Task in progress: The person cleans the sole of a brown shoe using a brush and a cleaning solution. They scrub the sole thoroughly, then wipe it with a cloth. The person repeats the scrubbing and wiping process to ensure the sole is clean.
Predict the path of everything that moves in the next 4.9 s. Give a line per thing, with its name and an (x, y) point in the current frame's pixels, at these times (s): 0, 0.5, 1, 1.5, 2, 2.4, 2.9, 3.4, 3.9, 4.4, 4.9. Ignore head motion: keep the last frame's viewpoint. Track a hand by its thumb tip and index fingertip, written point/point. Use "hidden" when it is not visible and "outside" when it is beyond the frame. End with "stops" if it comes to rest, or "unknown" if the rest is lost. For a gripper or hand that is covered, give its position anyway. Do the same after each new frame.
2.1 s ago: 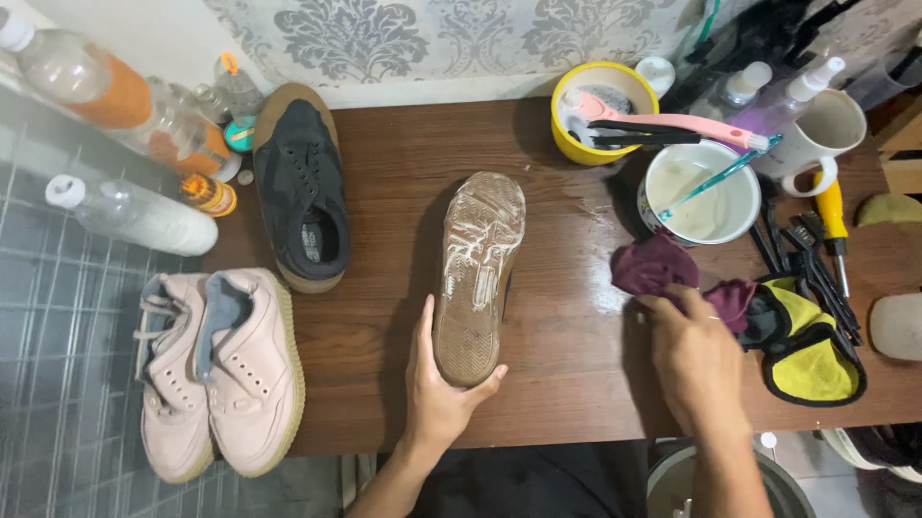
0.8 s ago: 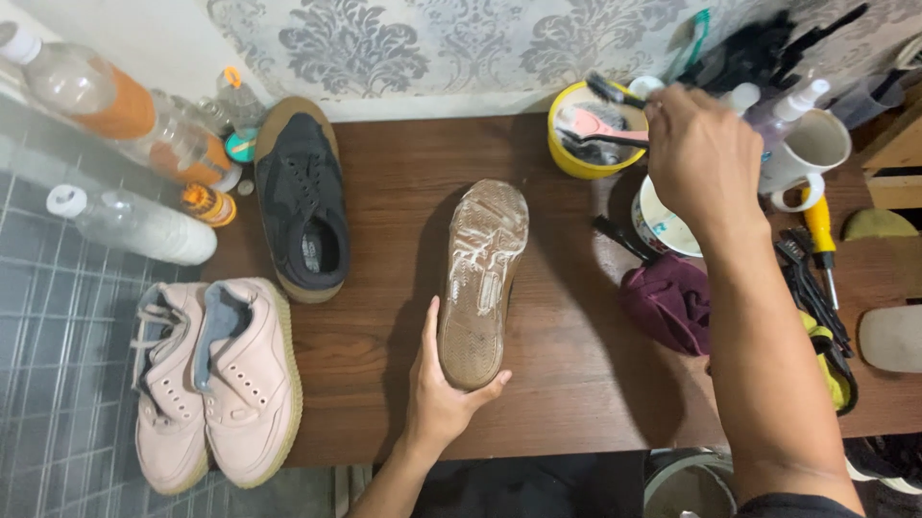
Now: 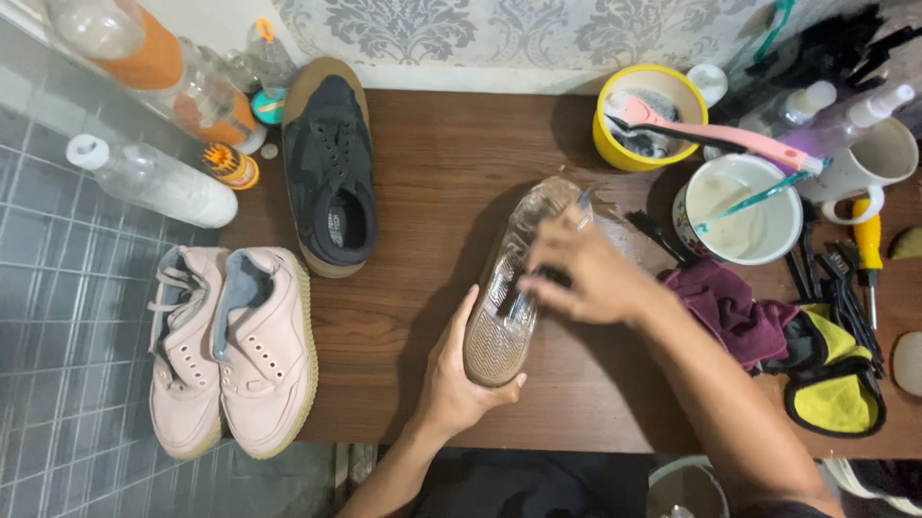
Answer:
slim black scrubbing brush: (547, 256) (557, 267) (599, 252) (628, 240) (631, 247) (623, 256) (613, 242) (568, 263) (553, 263) (567, 200) (561, 188)
right hand: (521, 287)/(538, 282) (530, 292)/(547, 284) (564, 273)/(575, 276) (590, 253)/(606, 248) (590, 258)/(605, 262) (579, 264)/(593, 269) (575, 260)/(583, 259) (536, 285)/(546, 280) (524, 284)/(523, 294) (526, 227)/(541, 220) (522, 211)/(535, 207)

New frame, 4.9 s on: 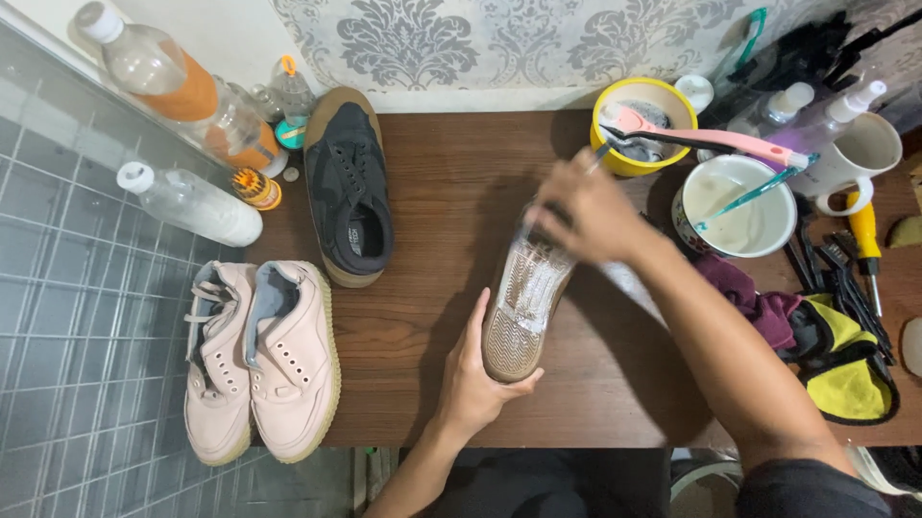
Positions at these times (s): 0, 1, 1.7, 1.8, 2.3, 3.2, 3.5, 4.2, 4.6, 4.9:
shoe with soapy brown sole: (532, 282) (529, 284) (531, 282) (528, 286) (534, 280) (537, 279) (536, 274) (537, 275) (527, 271) (513, 268)
slim black scrubbing brush: (563, 191) (559, 195) (569, 187) (565, 201) (582, 189) (582, 177) (577, 178) (649, 191) (675, 142) (675, 139)
left hand: (542, 377)/(483, 290) (542, 376)/(483, 291) (541, 375)/(483, 288) (540, 377)/(483, 289) (542, 374)/(484, 287) (544, 375)/(487, 288) (543, 372)/(486, 285) (543, 374)/(487, 282) (536, 363)/(476, 278) (527, 348)/(461, 281)
right hand: (528, 214)/(540, 211) (519, 222)/(534, 216) (527, 213)/(544, 209) (532, 223)/(529, 225) (536, 207)/(559, 205) (537, 198)/(558, 195) (534, 198)/(555, 195) (600, 188)/(618, 188) (677, 153)/(676, 138) (678, 167)/(673, 138)

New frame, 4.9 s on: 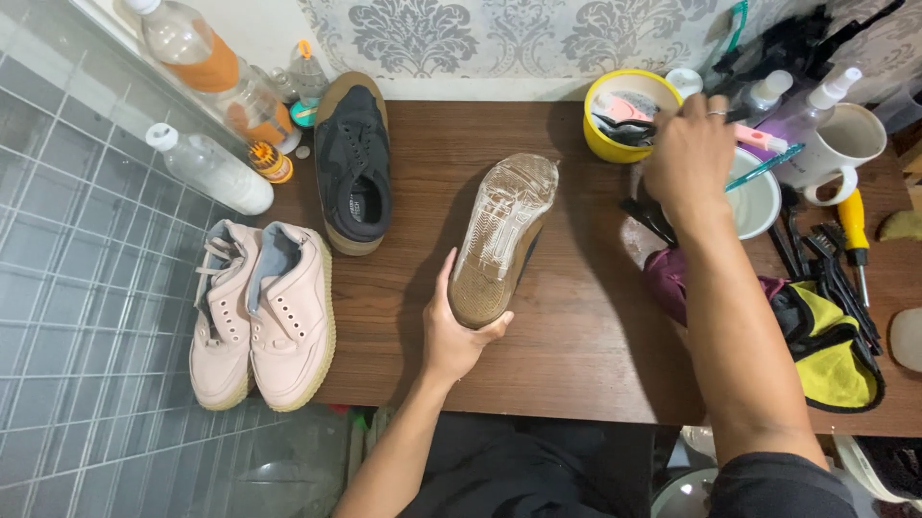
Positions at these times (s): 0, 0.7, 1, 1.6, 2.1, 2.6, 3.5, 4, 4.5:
slim black scrubbing brush: (666, 128) (577, 173) (528, 175) (505, 219) (527, 187) (538, 143) (511, 182) (533, 162) (526, 218)
right hand: (668, 156)/(663, 127) (557, 177)/(566, 181) (489, 183)/(517, 185) (459, 227)/(490, 238) (480, 196)/(503, 204) (491, 162)/(514, 162) (473, 200)/(498, 199) (488, 178)/(513, 183) (490, 224)/(510, 230)

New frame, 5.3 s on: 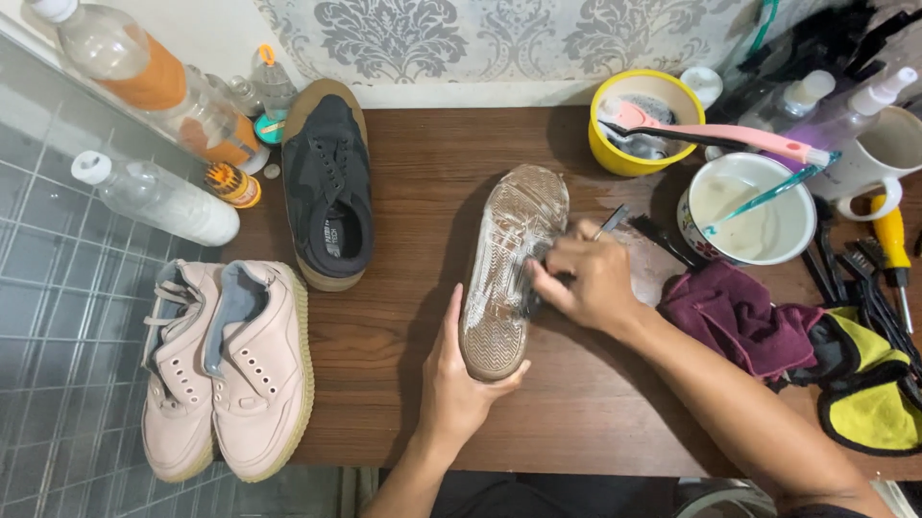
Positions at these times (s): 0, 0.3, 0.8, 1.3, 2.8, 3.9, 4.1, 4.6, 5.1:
slim black scrubbing brush: (572, 260) (564, 262) (599, 220) (575, 268) (567, 260) (619, 213) (575, 260) (593, 221) (567, 213)
right hand: (527, 264)/(559, 284) (526, 269)/(559, 291) (561, 211)/(587, 241) (532, 272)/(560, 294) (534, 259)/(562, 289) (582, 199)/(595, 225) (540, 253)/(563, 283) (554, 215)/(577, 243) (536, 212)/(552, 237)

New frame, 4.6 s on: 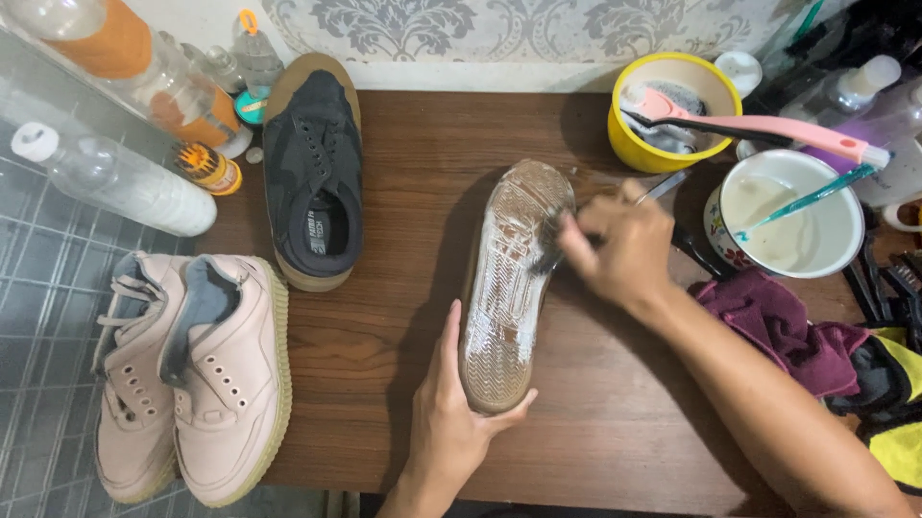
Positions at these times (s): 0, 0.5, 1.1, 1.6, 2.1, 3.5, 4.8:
slim black scrubbing brush: (611, 222) (582, 212) (600, 239) (561, 311) (585, 259) (582, 272) (559, 322)
right hand: (567, 214)/(591, 246) (547, 209)/(563, 238) (564, 235)/(586, 269) (522, 320)/(555, 343) (551, 253)/(578, 287) (544, 267)/(569, 298) (516, 325)/(547, 352)

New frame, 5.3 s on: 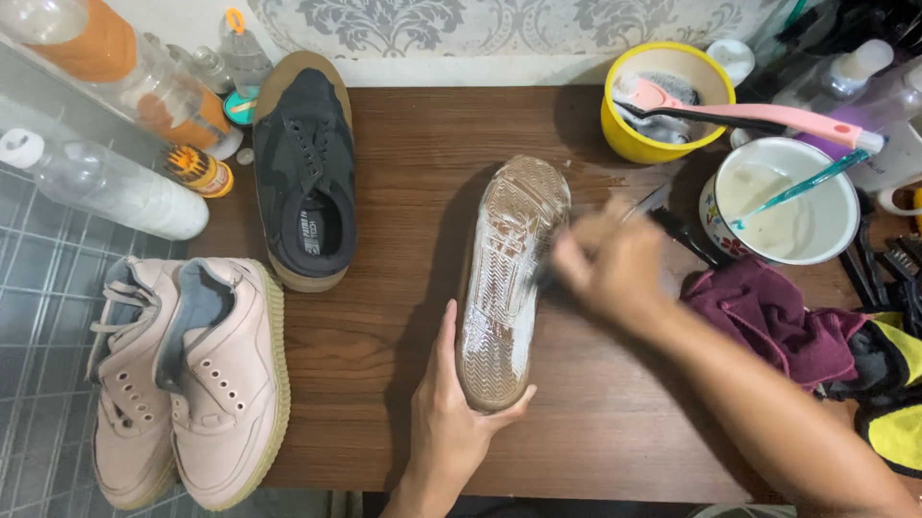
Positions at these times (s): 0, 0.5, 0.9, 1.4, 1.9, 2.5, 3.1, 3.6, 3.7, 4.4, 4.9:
shoe with soapy brown sole: (509, 281) (506, 286) (508, 287) (508, 285) (504, 283) (505, 286) (506, 285) (504, 279) (505, 281) (492, 281) (424, 300)
slim black scrubbing brush: (601, 235) (542, 194) (538, 193) (515, 247) (520, 197) (502, 244) (492, 284) (776, 91) (796, 100) (813, 65) (801, 103)
left hand: (534, 396)/(448, 307) (534, 396)/(449, 308) (534, 397)/(451, 306) (535, 393)/(449, 305) (532, 392)/(446, 306) (533, 392)/(445, 308) (531, 393)/(445, 305) (534, 392)/(444, 311) (533, 392)/(444, 316) (510, 379)/(422, 318) (316, 315)/(357, 260)
right hand: (569, 232)/(586, 268) (491, 204)/(521, 225) (497, 205)/(517, 221) (463, 265)/(491, 277) (476, 207)/(487, 214) (468, 263)/(484, 277) (449, 300)/(484, 312) (755, 58)/(754, 108) (759, 96)/(760, 96) (788, 61)/(769, 38) (772, 96)/(754, 85)

